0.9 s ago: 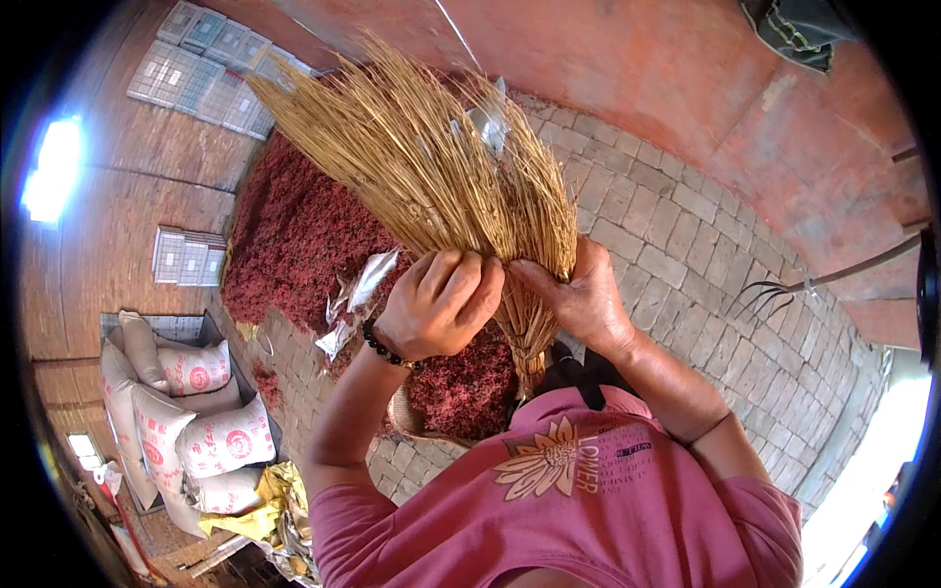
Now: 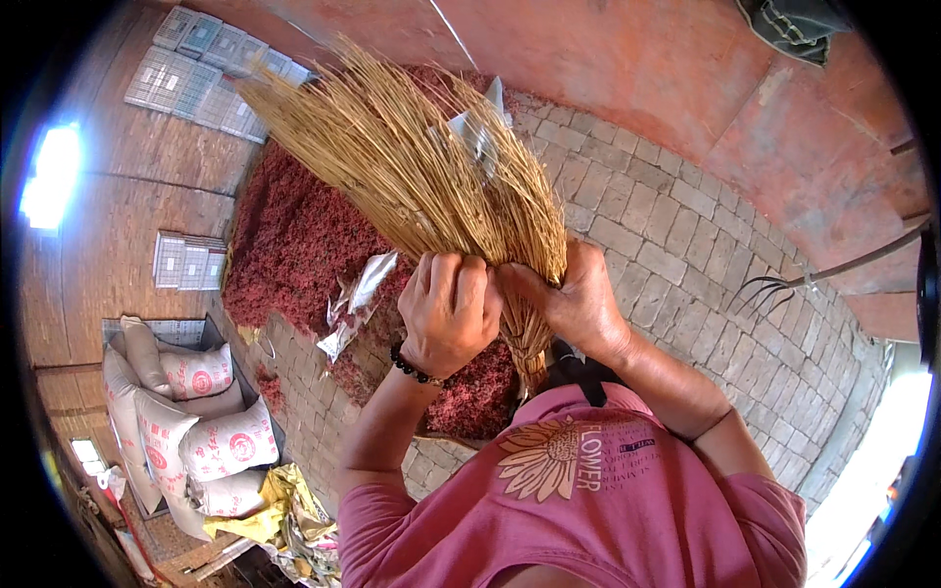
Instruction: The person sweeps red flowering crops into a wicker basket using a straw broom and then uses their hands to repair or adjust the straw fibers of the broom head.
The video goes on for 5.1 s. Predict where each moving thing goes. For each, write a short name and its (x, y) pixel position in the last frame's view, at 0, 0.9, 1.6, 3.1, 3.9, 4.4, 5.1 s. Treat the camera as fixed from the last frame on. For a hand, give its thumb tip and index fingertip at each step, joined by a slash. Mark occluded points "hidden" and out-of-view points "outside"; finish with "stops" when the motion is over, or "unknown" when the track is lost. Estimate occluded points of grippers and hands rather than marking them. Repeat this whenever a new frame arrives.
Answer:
straw broom: (465, 207) (477, 206) (485, 197) (490, 192) (497, 194) (488, 196) (474, 203)
left hand: (479, 272)/(478, 262) (488, 275)/(495, 257) (498, 261)/(497, 253) (499, 255)/(494, 242) (502, 259)/(498, 247) (496, 261)/(492, 250) (481, 257)/(465, 256)
right hand: (514, 269)/(516, 232) (525, 270)/(525, 230) (525, 260)/(527, 230) (531, 252)/(535, 224) (533, 254)/(538, 225) (531, 260)/(536, 235) (522, 264)/(522, 246)

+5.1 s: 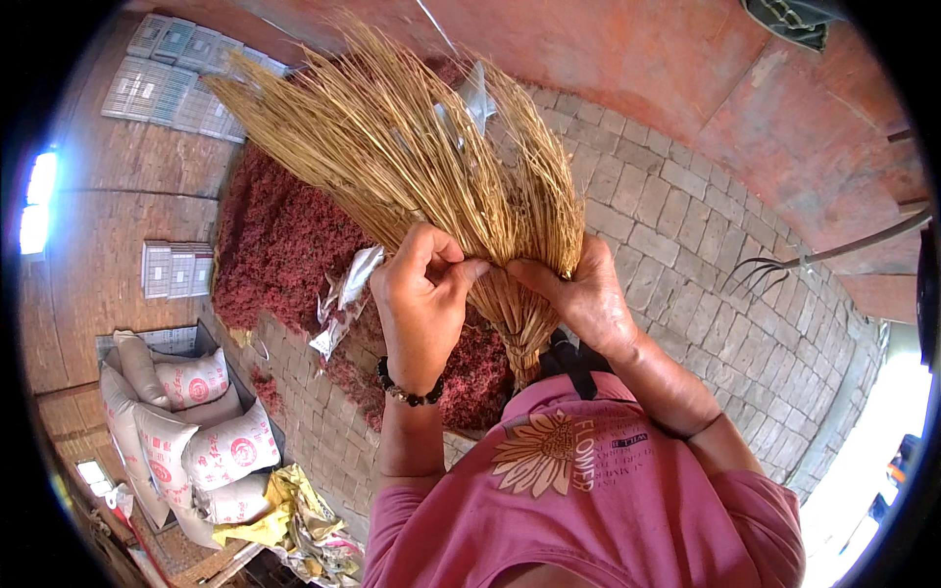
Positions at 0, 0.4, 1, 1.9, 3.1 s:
straw broom: (462, 201) (452, 189) (428, 207) (373, 202) (341, 218)
left hand: (472, 257)/(455, 259) (476, 255)/(465, 254) (458, 270)/(445, 273) (511, 296)/(502, 277) (481, 264)/(472, 248)
right hand: (516, 264)/(515, 244) (513, 256)/(514, 240) (504, 272)/(503, 251) (477, 213)/(488, 154) (499, 206)/(509, 128)

